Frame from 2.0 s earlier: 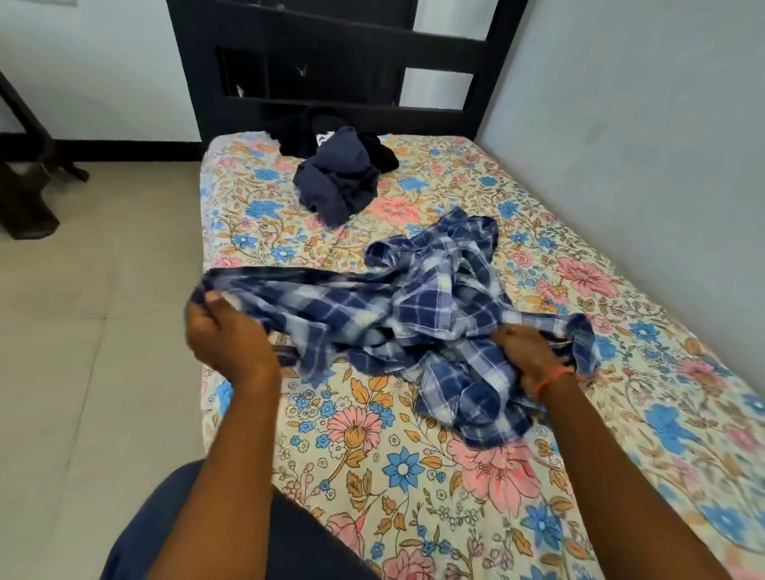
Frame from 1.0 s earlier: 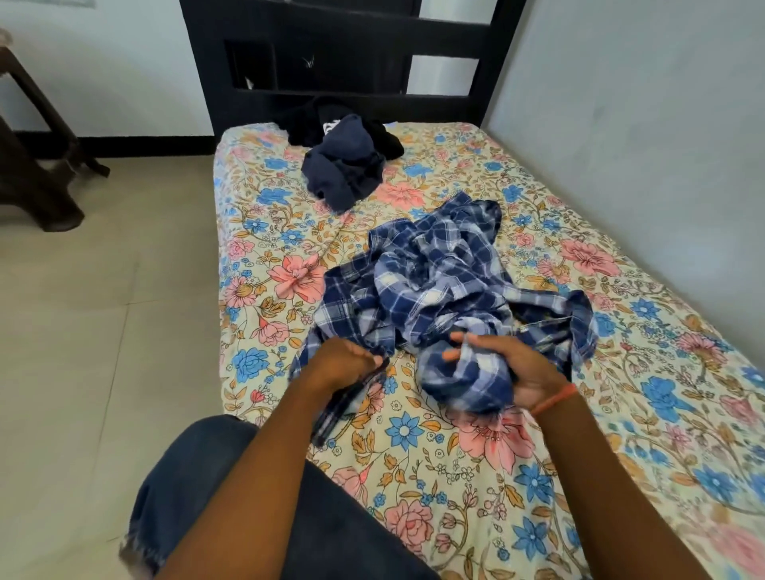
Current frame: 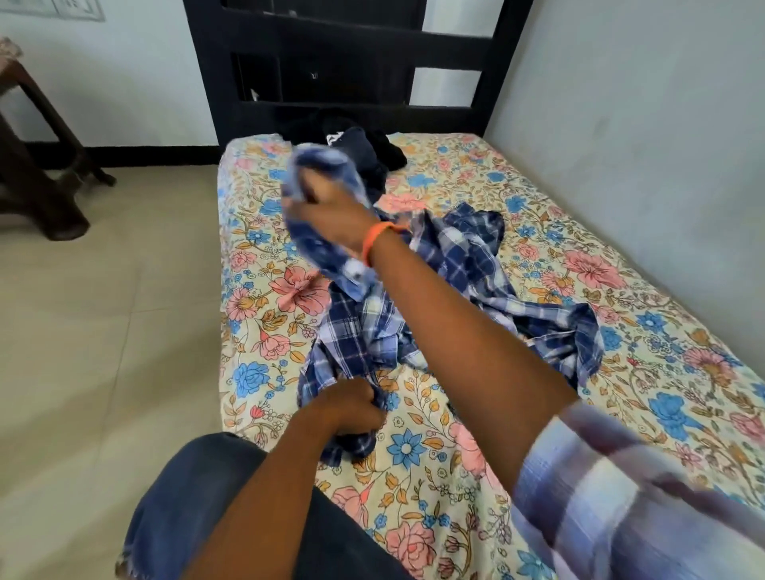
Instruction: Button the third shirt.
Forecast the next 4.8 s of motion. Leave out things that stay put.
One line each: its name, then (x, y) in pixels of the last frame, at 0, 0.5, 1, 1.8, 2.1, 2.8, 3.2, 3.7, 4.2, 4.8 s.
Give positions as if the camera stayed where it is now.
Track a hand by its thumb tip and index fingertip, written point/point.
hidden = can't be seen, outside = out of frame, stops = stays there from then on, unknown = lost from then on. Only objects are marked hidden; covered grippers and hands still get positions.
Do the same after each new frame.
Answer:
blue plaid shirt: (448, 277) (445, 295) (442, 303) (436, 308) (439, 309) (476, 361) (454, 366) (514, 330) (518, 277) outside
left hand: (377, 418)/(366, 419) (434, 440)/(434, 436) (370, 345)/(374, 342) (384, 377)/(380, 371) (365, 391)/(370, 383) (390, 375)/(414, 338) (398, 380)/(411, 381) (472, 246)/(467, 159) (405, 51)/(419, 68) unknown
right hand: (301, 204)/(297, 208) (361, 335)/(399, 330) (422, 349)/(418, 326) (409, 367)/(409, 343) (352, 299)/(377, 280) (547, 349)/(548, 359) (444, 301)/(446, 293) (549, 192)/(530, 192) (573, 90)/(600, 86) outside

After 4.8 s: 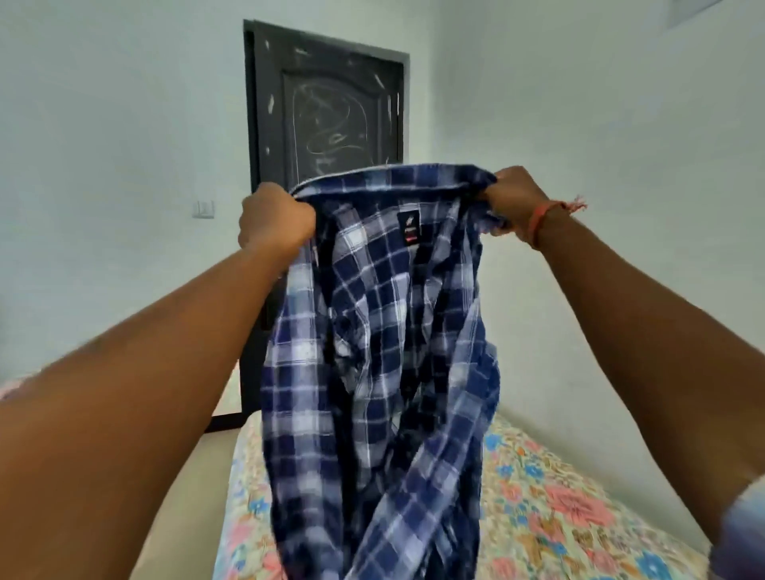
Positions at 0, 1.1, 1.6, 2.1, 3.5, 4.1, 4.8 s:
blue plaid shirt: (385, 371) (391, 387) outside (382, 577) outside outside outside
left hand: (293, 215)/(286, 215) (325, 233)/(347, 247) outside outside outside outside outside
right hand: (482, 202)/(483, 207) (440, 221)/(428, 222) outside outside outside outside outside

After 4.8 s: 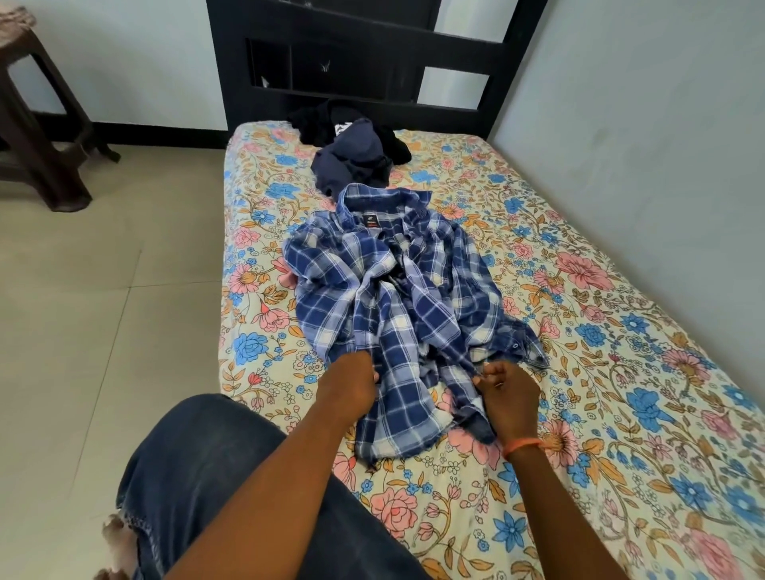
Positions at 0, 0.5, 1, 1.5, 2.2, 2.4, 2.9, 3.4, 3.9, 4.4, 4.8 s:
left hand: (370, 370)/(366, 378) (372, 375)/(371, 376) (369, 376)/(373, 378) (376, 379)/(378, 383) (374, 377)/(378, 384) (373, 379)/(376, 384) (373, 381)/(376, 384) (374, 380)/(376, 385) (374, 376)/(375, 382) (387, 364)/(387, 379) (388, 364)/(385, 380)
right hand: (478, 379)/(482, 378) (532, 368)/(526, 360) (489, 367)/(483, 370) (500, 376)/(496, 374) (418, 404)/(413, 402) (458, 358)/(450, 354) (558, 346)/(553, 352) (435, 346)/(444, 344) (427, 314)/(434, 323) (494, 389)/(475, 346) (403, 356)/(398, 325)

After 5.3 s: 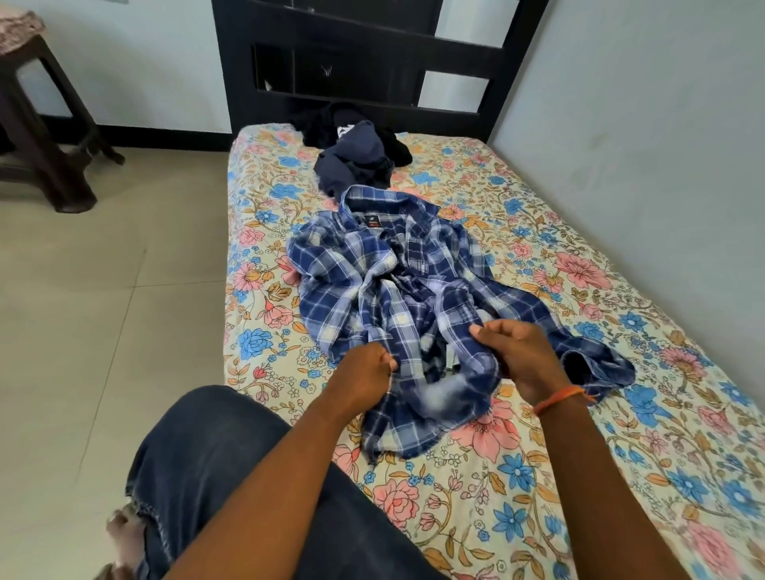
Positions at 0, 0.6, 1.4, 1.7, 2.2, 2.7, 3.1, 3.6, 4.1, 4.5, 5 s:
left hand: (390, 357)/(385, 373) (396, 361)/(396, 372) (395, 350)/(396, 362) (395, 349)/(398, 359) (392, 345)/(394, 358) (395, 351)/(398, 367) (399, 362)/(397, 365) (394, 360)/(392, 370) (393, 367)/(395, 378) (379, 374)/(376, 349) (378, 334)/(369, 324)
right hand: (471, 332)/(472, 339) (416, 379)/(420, 368) (406, 369)/(406, 352) (403, 371)/(408, 364) (407, 362)/(399, 357) (401, 365)/(409, 367) (395, 369)/(397, 370) (395, 376)/(401, 378) (398, 375)/(403, 374) (407, 321)/(413, 337) (393, 328)/(393, 331)

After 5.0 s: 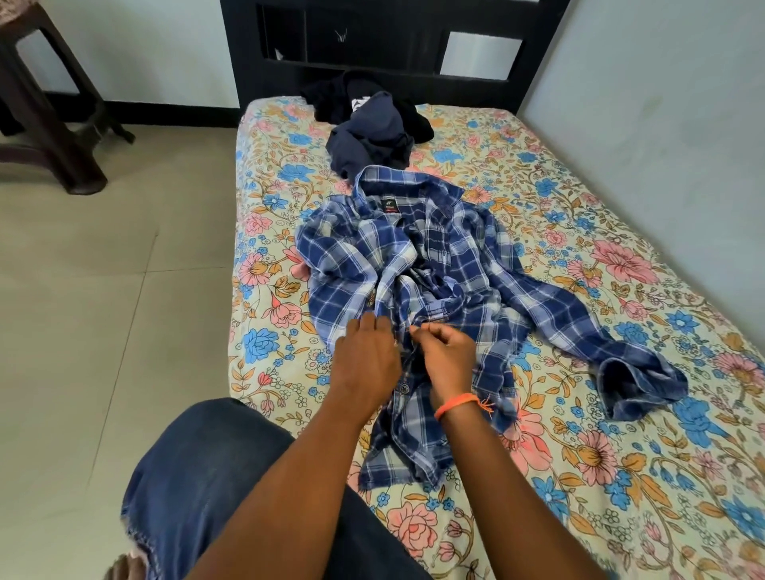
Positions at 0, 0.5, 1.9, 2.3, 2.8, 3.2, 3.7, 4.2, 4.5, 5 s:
left hand: (393, 338)/(384, 326) (392, 336)/(402, 340) (403, 347)/(410, 354) (416, 347)/(410, 354) (411, 354)/(411, 353) (411, 357)/(410, 356) (409, 348)/(414, 362) (408, 351)/(405, 371) (410, 357)/(410, 373) (400, 356)/(407, 359)
right hand: (411, 330)/(411, 334) (428, 344)/(423, 352) (415, 357)/(414, 358) (416, 357)/(411, 355) (418, 358)/(419, 354) (419, 366)/(419, 358) (423, 363)/(419, 368) (435, 354)/(431, 365) (422, 360)/(420, 370) (417, 363)/(416, 361)

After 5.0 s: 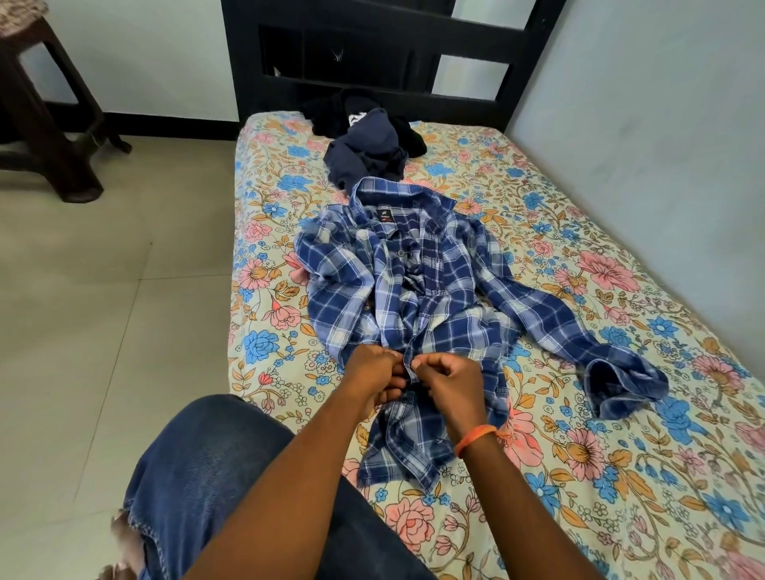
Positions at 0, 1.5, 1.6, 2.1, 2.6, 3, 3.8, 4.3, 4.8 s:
left hand: (396, 356)/(403, 359) (409, 351)/(415, 365) (411, 350)/(415, 364) (409, 347)/(408, 368) (397, 360)/(403, 323) (392, 319)/(396, 317) (399, 311)/(405, 316) (427, 338)/(432, 347) (420, 346)/(426, 354)
right hand: (413, 363)/(412, 361) (423, 362)/(419, 365) (426, 362)/(420, 366) (423, 365)/(412, 369) (411, 303)/(425, 332) (408, 296)/(437, 331) (441, 324)/(436, 332) (442, 350)/(442, 343) (439, 355)/(432, 350)

